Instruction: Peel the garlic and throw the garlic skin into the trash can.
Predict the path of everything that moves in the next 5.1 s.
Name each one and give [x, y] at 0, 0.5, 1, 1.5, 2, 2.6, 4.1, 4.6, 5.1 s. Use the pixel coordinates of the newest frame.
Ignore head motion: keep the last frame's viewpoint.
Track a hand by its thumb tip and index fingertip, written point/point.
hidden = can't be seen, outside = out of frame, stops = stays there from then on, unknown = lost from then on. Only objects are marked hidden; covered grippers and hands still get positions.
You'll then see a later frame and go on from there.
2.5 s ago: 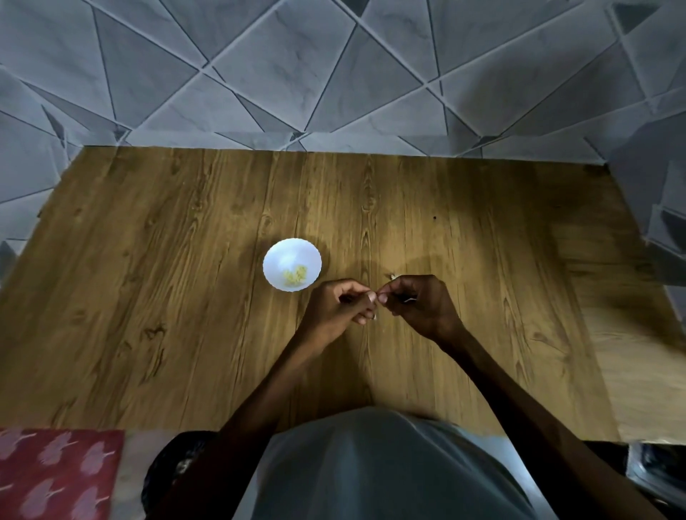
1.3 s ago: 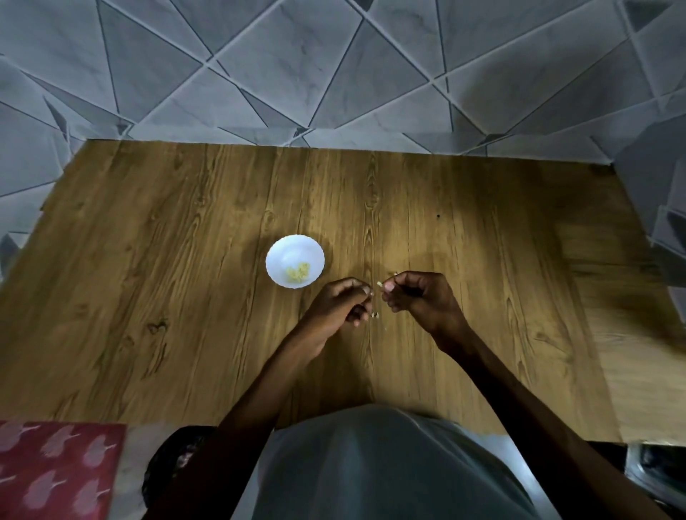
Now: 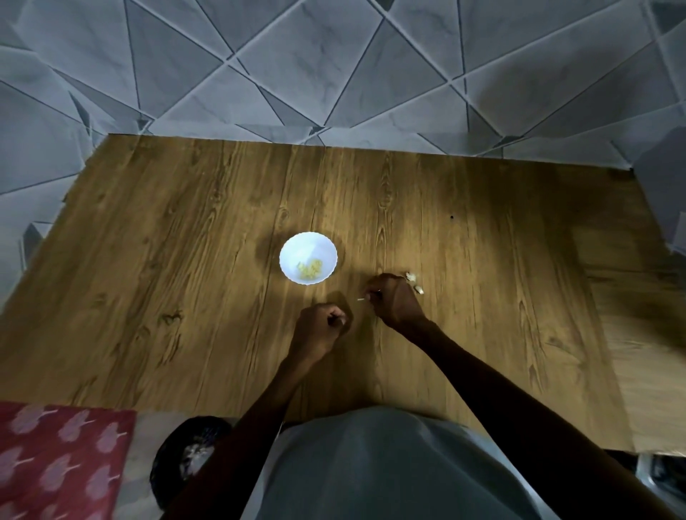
left hand: [343, 320]/[346, 319] [347, 328]/[348, 331] [351, 331]/[352, 335] [346, 310]/[362, 313] [353, 311]/[360, 310] [327, 313]/[344, 310] unknown
right hand: [371, 296]/[366, 297] [391, 332]/[379, 316] [409, 343]/[395, 326] [386, 328]/[374, 326] [375, 322]/[358, 316] [414, 325]/[408, 326] unknown

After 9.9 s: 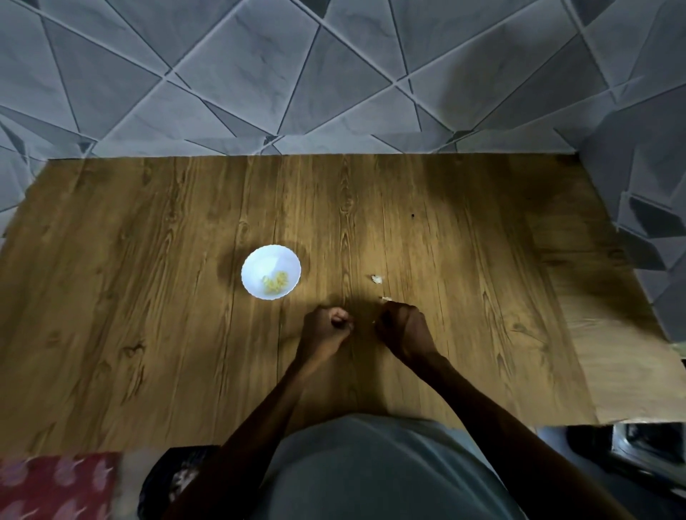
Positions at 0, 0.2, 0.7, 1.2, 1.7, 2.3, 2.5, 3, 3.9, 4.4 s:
small garlic clove: hidden hidden [367, 318] [361, 319] stops
right hand: [378, 321]/[377, 318] [376, 321]/[377, 314] [372, 318]/[370, 319] [374, 318]/[368, 319] [364, 318]/[362, 319] [362, 317]/[360, 316] [362, 316]/[362, 317] [361, 318]/[360, 321] [369, 315]/[364, 325] [369, 317]/[363, 325]

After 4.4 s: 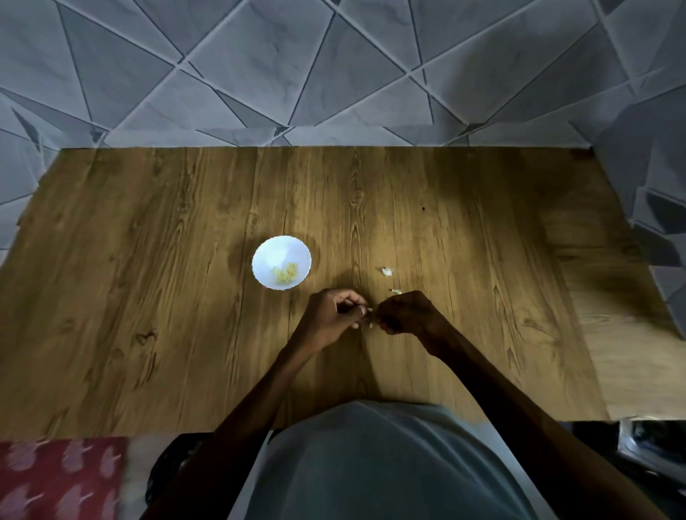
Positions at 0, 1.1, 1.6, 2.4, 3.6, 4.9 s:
small garlic clove: [369, 310] [367, 308] [371, 305] [373, 303] [337, 295] [337, 295]
bits of garlic skin: [371, 325] [371, 325] [371, 325] [371, 325] hidden [301, 323]
left hand: [362, 310]/[366, 306] [357, 298]/[362, 305] [365, 306]/[370, 300] [369, 308]/[371, 298] [328, 328]/[336, 329] [299, 305]/[314, 302]
right hand: [380, 308]/[374, 316] [378, 306]/[374, 310] [382, 303]/[377, 304] [384, 299]/[378, 319] [382, 329]/[358, 316] [381, 311]/[371, 303]

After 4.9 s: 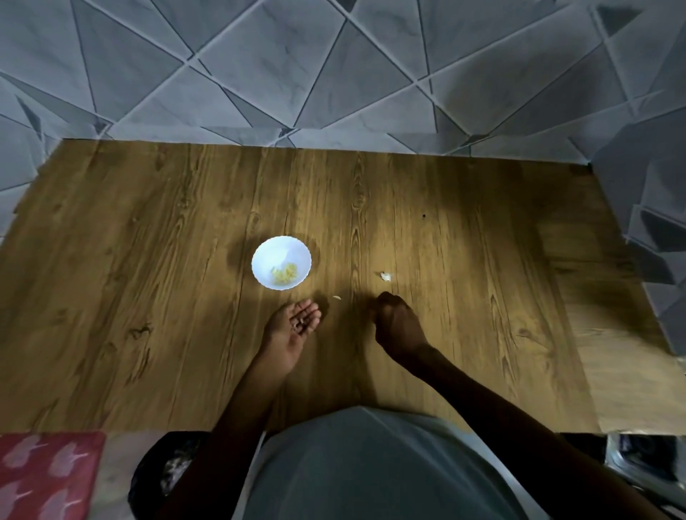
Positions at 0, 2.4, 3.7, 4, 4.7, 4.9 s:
left hand: [297, 306]/[313, 304] outside/[113, 513] [332, 301]/[340, 288] [323, 284]/[331, 282] [285, 257]/[296, 257] [318, 268]/[325, 273]
right hand: [379, 316]/[369, 307] [128, 505]/[134, 500] [368, 301]/[361, 297] [374, 298]/[366, 291] [399, 298]/[396, 289] [395, 293]/[392, 290]

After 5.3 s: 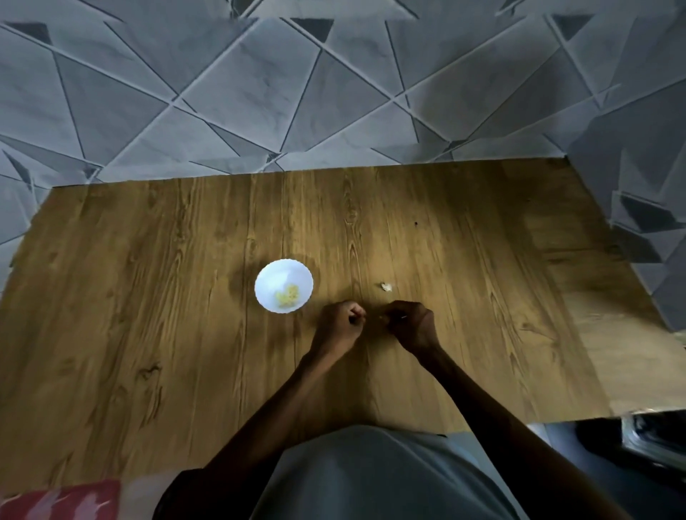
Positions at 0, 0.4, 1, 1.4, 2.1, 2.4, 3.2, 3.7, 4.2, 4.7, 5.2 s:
small garlic clove: [384, 318] hidden hidden hidden [381, 319] [379, 321] [379, 318] [377, 313] stops
left hand: [362, 317]/[365, 315] [355, 332]/[355, 310] [356, 331]/[356, 308] [356, 329]/[353, 307] [378, 320]/[379, 315] [376, 323]/[378, 318] [372, 327]/[373, 317] [372, 315]/[374, 312] stops

